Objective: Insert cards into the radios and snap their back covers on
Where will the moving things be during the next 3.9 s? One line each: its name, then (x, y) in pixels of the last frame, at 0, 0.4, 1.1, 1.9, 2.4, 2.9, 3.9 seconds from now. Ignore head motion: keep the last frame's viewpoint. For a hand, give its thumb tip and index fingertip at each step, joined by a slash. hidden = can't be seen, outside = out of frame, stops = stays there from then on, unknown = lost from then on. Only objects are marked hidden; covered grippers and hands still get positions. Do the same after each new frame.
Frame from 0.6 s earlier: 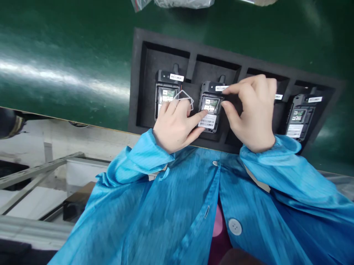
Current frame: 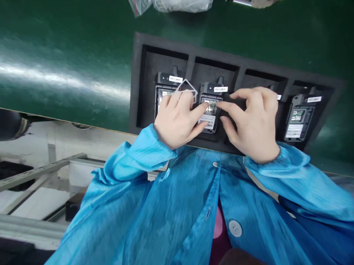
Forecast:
translucent white rectangular gaskets: (187, 91) (188, 89) (183, 104) (174, 128) (109, 106) (130, 102) (135, 102)
translucent white rectangular gasket: hidden hidden hidden (180, 127) (164, 97) stops
right hand: (224, 119)/(219, 104) (223, 121)/(217, 108) (223, 115)/(220, 102) (189, 124)/(189, 123) (168, 91)/(174, 92) (170, 94)/(175, 93) (180, 111)/(174, 108)

